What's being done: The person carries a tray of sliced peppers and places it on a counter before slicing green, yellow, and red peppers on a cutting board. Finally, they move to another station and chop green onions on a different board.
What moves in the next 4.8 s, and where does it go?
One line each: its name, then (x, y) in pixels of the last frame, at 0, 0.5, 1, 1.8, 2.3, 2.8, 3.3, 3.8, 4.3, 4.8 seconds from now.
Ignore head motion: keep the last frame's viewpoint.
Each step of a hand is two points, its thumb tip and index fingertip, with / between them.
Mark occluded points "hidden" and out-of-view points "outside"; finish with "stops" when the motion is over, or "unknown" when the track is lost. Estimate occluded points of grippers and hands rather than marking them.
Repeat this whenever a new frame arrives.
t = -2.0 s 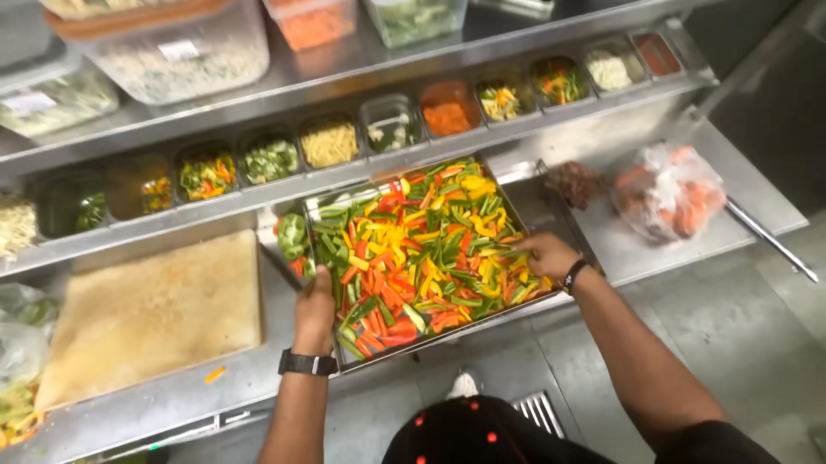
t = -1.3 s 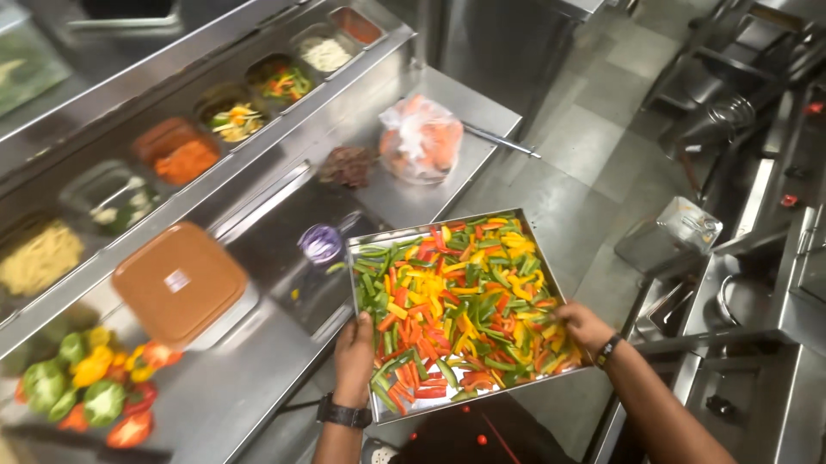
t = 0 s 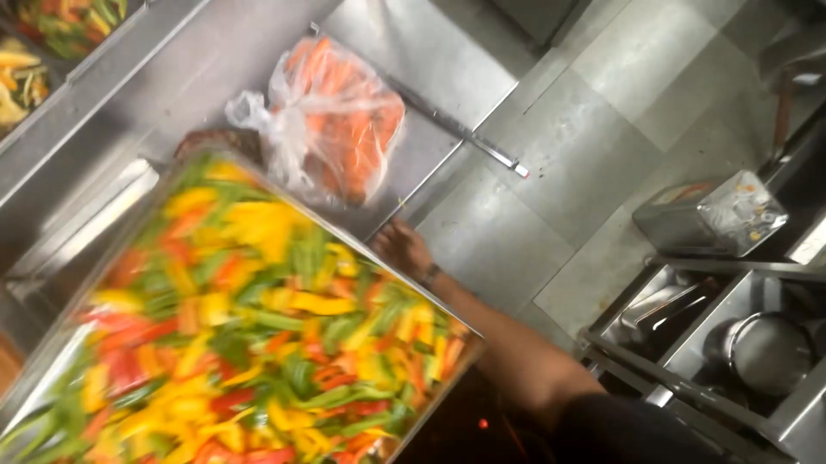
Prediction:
metal tray of sliced peppers: (310, 369) (192, 418) (248, 399) (220, 351) (203, 358) (214, 349) (182, 389) (192, 378) hidden hidden
steel fridge door: hidden (415, 161) (411, 142) (444, 246) (434, 231) (424, 237) (431, 246) (420, 258) (438, 262) (459, 264)
right hand: (394, 227)/(385, 220) (448, 257)/(440, 239) (459, 156)/(448, 149) (570, 323)/(570, 315) (567, 308)/(567, 306) (553, 316)/(549, 312) (560, 309)/(564, 312) (545, 339)/(545, 327) (547, 329)/(543, 301) (574, 330)/(569, 331)

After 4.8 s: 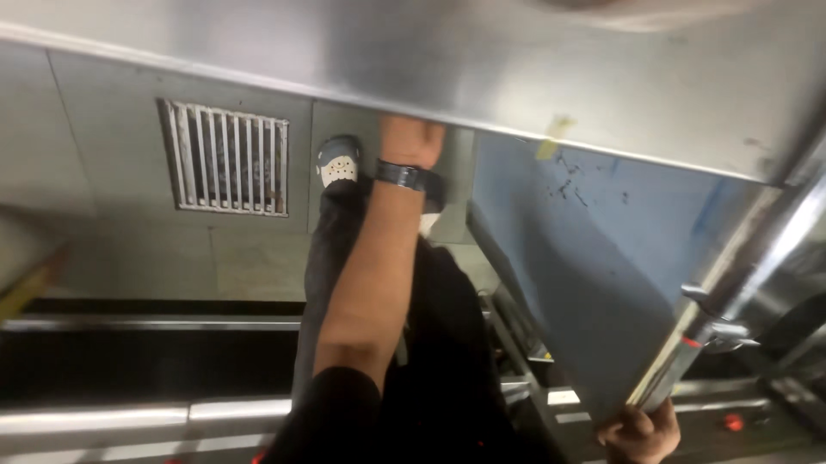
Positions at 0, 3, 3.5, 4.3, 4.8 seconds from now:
steel fridge door: (607, 271) (505, 245) hidden hidden hidden
left hand: (403, 88)/(414, 68) (177, 449)/(168, 442) unknown

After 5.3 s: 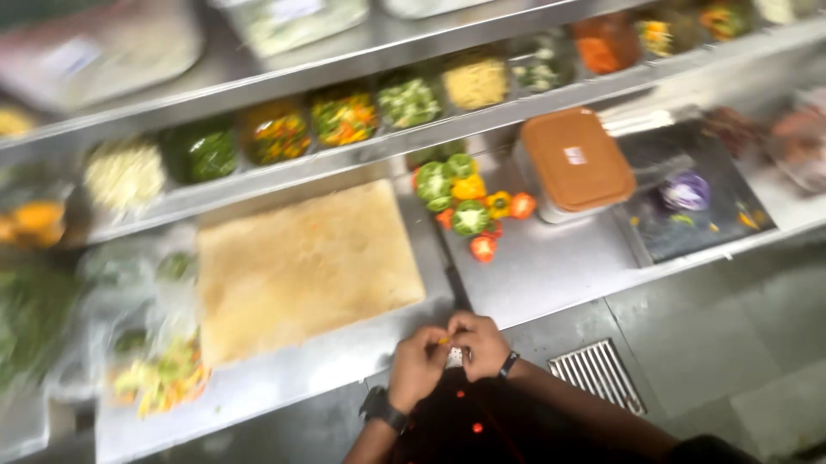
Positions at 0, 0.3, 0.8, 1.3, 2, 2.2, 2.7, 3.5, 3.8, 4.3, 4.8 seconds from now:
black-handled knife: (452, 277) (452, 277) (452, 277) (454, 256) (437, 254) stops
ring-shaped green pepper top: (434, 182) (434, 182) (434, 182) (434, 182) (434, 182) (435, 186) (426, 222) (370, 279) (368, 287) (263, 283) (250, 282)
left hand: (447, 345)/(444, 335) (405, 333)/(398, 326) (394, 361)/(387, 355) (469, 306)/(458, 297) (372, 300)/(373, 293) (374, 302)/(371, 294) (369, 286)/(377, 282) (366, 291)/(370, 284) (361, 294)/(364, 286) (263, 287)/(253, 280) (266, 315)/(246, 302)
right hand: (465, 351)/(451, 342) (585, 208)/(589, 201) (542, 213)/(539, 209) (488, 331)/(465, 301) (456, 219)/(461, 192) (446, 215)/(453, 198) (428, 240)/(430, 226) (390, 304)/(384, 300) (407, 298)/(403, 294) (463, 240)/(456, 231) (442, 205)/(441, 190)

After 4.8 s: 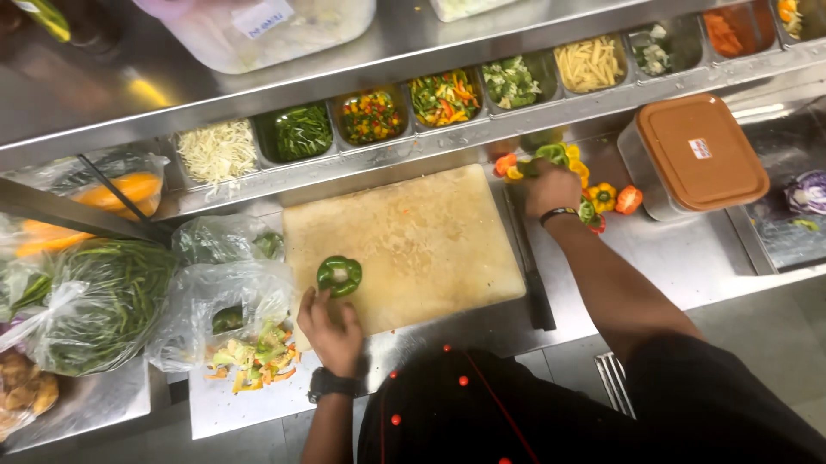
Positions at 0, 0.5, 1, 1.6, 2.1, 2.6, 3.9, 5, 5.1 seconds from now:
small green pepper end: (532, 171) (370, 227) stops
green pepper top: (587, 211) (587, 211) (587, 211) (526, 223) (462, 262) (466, 268) (460, 262) (362, 230) (362, 230)
green pepper stem: hidden hidden hidden hidden hidden hidden (490, 274) (539, 220) (539, 220)
left hand: (348, 306)/(329, 292) (465, 268)/(440, 232) (550, 245)/(535, 205) (453, 264)/(455, 255) (464, 270)/(465, 261) (469, 280)/(466, 267) (456, 266)/(452, 255) (477, 274)/(472, 255) (476, 274)/(471, 256)
right hand: (525, 192)/(526, 176) (487, 256)/(485, 238) (558, 282)/(562, 273) (528, 242)/(531, 233) (474, 300)/(472, 286) (486, 295)/(476, 283) (504, 278)/(500, 277) (580, 262)/(583, 246) (581, 259)/(584, 243)

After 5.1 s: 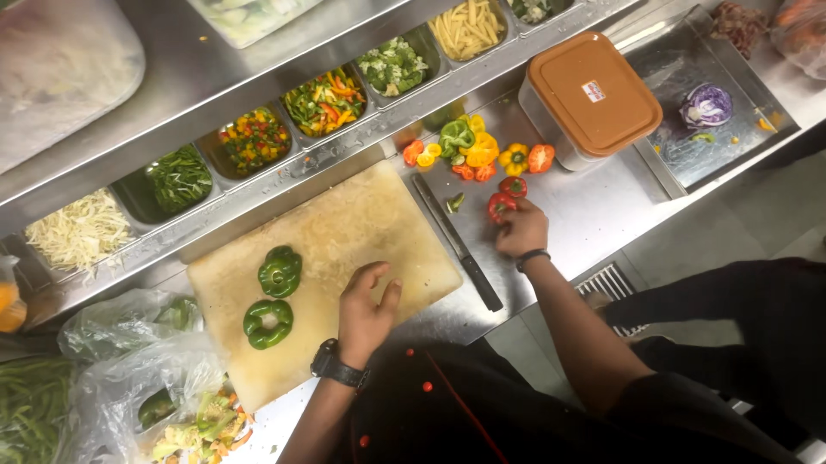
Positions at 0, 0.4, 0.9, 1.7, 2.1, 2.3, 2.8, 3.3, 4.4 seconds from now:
ring-shaped green pepper top: (268, 324) (268, 324) (268, 324) (268, 324) (268, 324) (268, 324) (261, 302) (226, 340) (226, 340)
green pepper end piece: (457, 135) (457, 135) (457, 135) (416, 181) (401, 220) (360, 275) (283, 286) hidden hidden
red pepper top: (501, 206) (433, 260) (485, 187) stops
large yellow pepper end: (481, 151) (481, 151) (481, 151) (481, 151) (481, 151) (481, 151) (426, 159) (253, 253) (253, 253)
small red pepper end: (413, 152) (413, 152) (413, 152) (413, 152) (413, 152) (413, 152) (413, 152) (389, 162) hidden
small yellow pepper end: (429, 155) (429, 155) (429, 155) (429, 155) (429, 155) (429, 155) (429, 155) (402, 168) hidden
left hand: (397, 282)/(387, 265) (421, 263)/(421, 253) (374, 285)/(375, 274) (374, 279)/(374, 268) (358, 266)/(359, 249) (352, 262)/(353, 249) (272, 289)/(252, 279) (314, 292)/(284, 279) (309, 292)/(280, 280)
right hand: (503, 226)/(501, 210) (449, 277)/(436, 267) (488, 190)/(480, 175) (435, 201)/(420, 183) (418, 237)/(405, 220) (431, 212)/(422, 192) (441, 181)/(440, 160) (421, 200)/(397, 155) (389, 198)/(377, 174)

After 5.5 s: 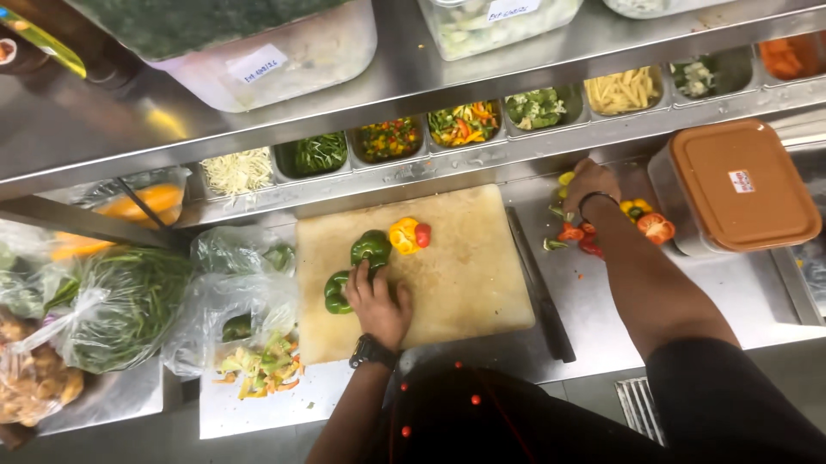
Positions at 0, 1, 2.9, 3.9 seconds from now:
black-handled knife: (538, 284) (540, 273) (553, 249) (499, 293)
yellow-green pepper end: (567, 184) hidden hidden (452, 308)
left hand: (400, 284)/(383, 265) (398, 235)/(399, 214) (468, 260)/(464, 245) (450, 308)/(451, 293)
right hand: (567, 209)/(580, 175) (562, 335)/(564, 308) (584, 337)/(572, 346) (540, 381)/(529, 371)

